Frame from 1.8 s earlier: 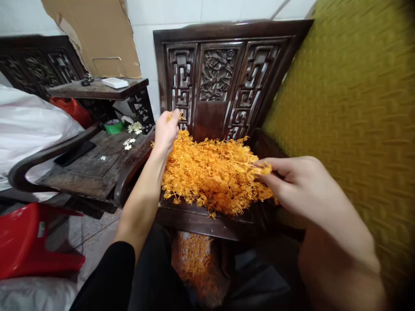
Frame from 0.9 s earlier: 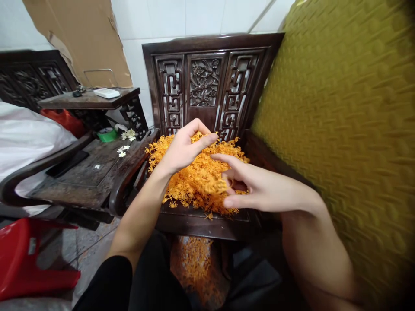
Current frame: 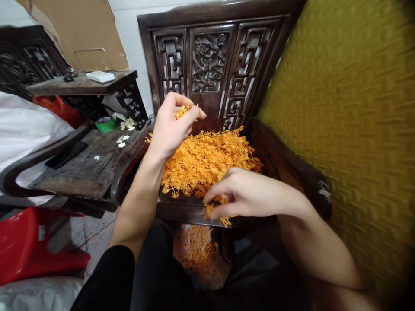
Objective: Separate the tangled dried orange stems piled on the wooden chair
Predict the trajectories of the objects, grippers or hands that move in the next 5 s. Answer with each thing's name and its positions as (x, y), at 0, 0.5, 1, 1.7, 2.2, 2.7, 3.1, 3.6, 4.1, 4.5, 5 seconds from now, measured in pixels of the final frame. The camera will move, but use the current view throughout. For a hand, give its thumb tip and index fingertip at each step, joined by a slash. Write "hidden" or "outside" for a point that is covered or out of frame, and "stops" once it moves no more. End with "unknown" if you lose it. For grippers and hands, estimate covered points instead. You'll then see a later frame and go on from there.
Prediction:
orange branching stem: (217, 210) (243, 166) (230, 161) (232, 151) (248, 134) (234, 131) (267, 122) (250, 124) (240, 132) (245, 124) (248, 128)
handful of orange florets: (184, 111) (196, 125) hidden hidden (203, 124) hidden hidden hidden hidden (202, 126) (194, 118)
left hand: (202, 103)/(194, 104) (226, 113)/(216, 137) (235, 139)/(221, 145) (242, 147)/(221, 151) (226, 123)/(218, 133) (239, 131)/(232, 134) (241, 149)/(232, 154) (233, 130)/(236, 129) (235, 128)/(231, 135) (222, 115)/(213, 130) (199, 100)/(194, 115)
right hand: (211, 216)/(205, 208) (237, 153)/(232, 151) (222, 154)/(225, 155) (231, 153)/(226, 157) (253, 121)/(256, 125) (236, 130)/(235, 125) (266, 113)/(268, 111) (249, 122)/(253, 118) (233, 138)/(237, 127) (242, 127)/(250, 125) (247, 130)/(251, 122)

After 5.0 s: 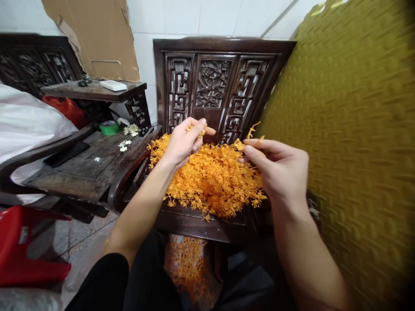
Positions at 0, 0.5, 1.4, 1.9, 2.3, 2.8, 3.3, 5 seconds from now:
orange branching stem: (245, 145) (239, 147) (255, 143) (243, 145) (230, 150) (236, 145) (237, 145) hidden
handful of orange florets: (198, 131) (219, 153) hidden hidden hidden hidden hidden (140, 209)
left hand: (204, 117)/(197, 128) (253, 157)/(233, 162) (243, 163)/(236, 156) (245, 157)/(232, 163) (225, 160)/(223, 160) (236, 156)/(227, 165) (228, 155)/(229, 160) (153, 211)/(163, 196)
right hand: (244, 147)/(248, 141) (236, 153)/(240, 148) (258, 133)/(261, 131) (246, 138)/(246, 137) (232, 157)/(231, 152) (235, 149)/(229, 153) (240, 142)/(241, 142) unknown

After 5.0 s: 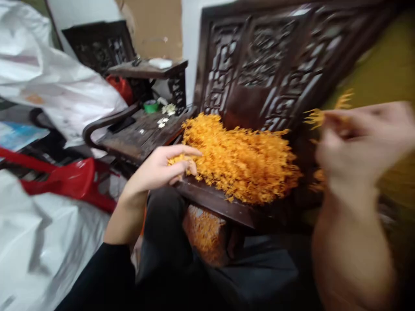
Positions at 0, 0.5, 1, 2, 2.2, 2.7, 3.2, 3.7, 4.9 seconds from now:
orange branching stem: hidden hidden (331, 92) (261, 96) (258, 92) (286, 96) (289, 108) (315, 122) (337, 98)
handful of orange florets: (182, 161) (137, 214) hidden hidden hidden hidden hidden hidden hidden
left hand: (192, 163)/(200, 155) (144, 193)/(138, 203) (213, 163)/(211, 147) (273, 96)/(272, 105) (269, 105)/(271, 103) (275, 111)/(273, 110) (252, 128)/(256, 127) (265, 117)/(263, 127) (282, 120)/(275, 121)

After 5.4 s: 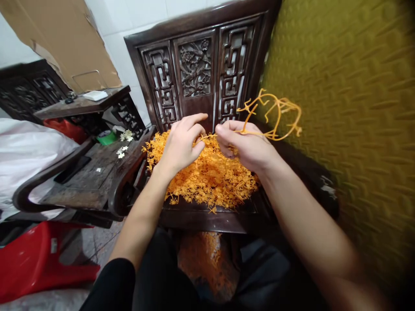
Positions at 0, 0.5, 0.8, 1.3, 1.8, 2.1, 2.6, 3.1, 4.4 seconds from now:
orange branching stem: (253, 128) (253, 145) (239, 121) (206, 142) (206, 158) (201, 159) (210, 163) (213, 148) (209, 148)
left hand: (199, 141)/(204, 139) (216, 140)/(213, 139) (204, 135)/(199, 135) (205, 122)/(199, 139) (217, 128)/(201, 146) (208, 125)/(195, 143) (163, 110)/(164, 131) (197, 120)/(192, 138) (200, 123)/(188, 135)
right hand: (213, 129)/(224, 140) (213, 132)/(215, 136) (217, 130)/(216, 136) (219, 139)/(211, 135) (207, 151)/(206, 157) (207, 153)/(206, 163) (221, 148)/(223, 158) (217, 150)/(215, 158) (207, 150)/(215, 161)

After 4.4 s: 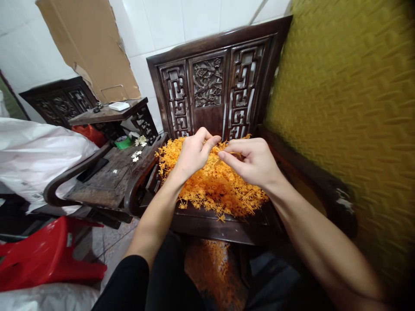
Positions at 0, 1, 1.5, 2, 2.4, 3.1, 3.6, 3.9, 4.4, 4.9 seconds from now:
orange branching stem: (222, 154) (222, 149) (261, 143) (230, 145) (238, 147) (250, 149) (246, 135) (218, 134) (221, 131) (228, 133)
left hand: (214, 131)/(202, 142) (221, 132)/(216, 147) (176, 119)/(178, 135) (208, 123)/(216, 139) (213, 132)/(208, 153) (206, 129)/(204, 142) (248, 157)/(243, 147) (223, 138)/(215, 148) (225, 138)/(220, 145) (234, 145)/(227, 154)
right hand: (221, 155)/(227, 166) (219, 147)/(226, 160) (246, 135)/(249, 149) (232, 134)/(230, 145) unknown

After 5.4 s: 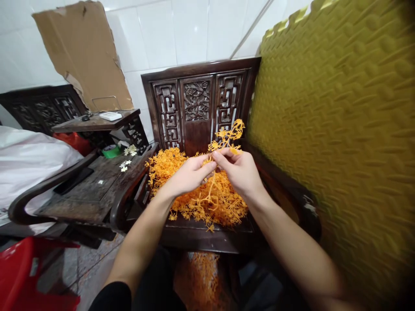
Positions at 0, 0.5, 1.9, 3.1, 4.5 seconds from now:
orange branching stem: (220, 151) (216, 152) (205, 160) (216, 151) (211, 146)
left hand: (224, 163)/(226, 164) (212, 161)/(212, 171) (214, 170)/(213, 152) (219, 159)/(213, 170) (213, 149)/(213, 154)
right hand: (211, 154)/(211, 161) (208, 155)/(208, 161) (209, 161)/(213, 165) (217, 149)/(219, 155) (216, 150)/(221, 143)

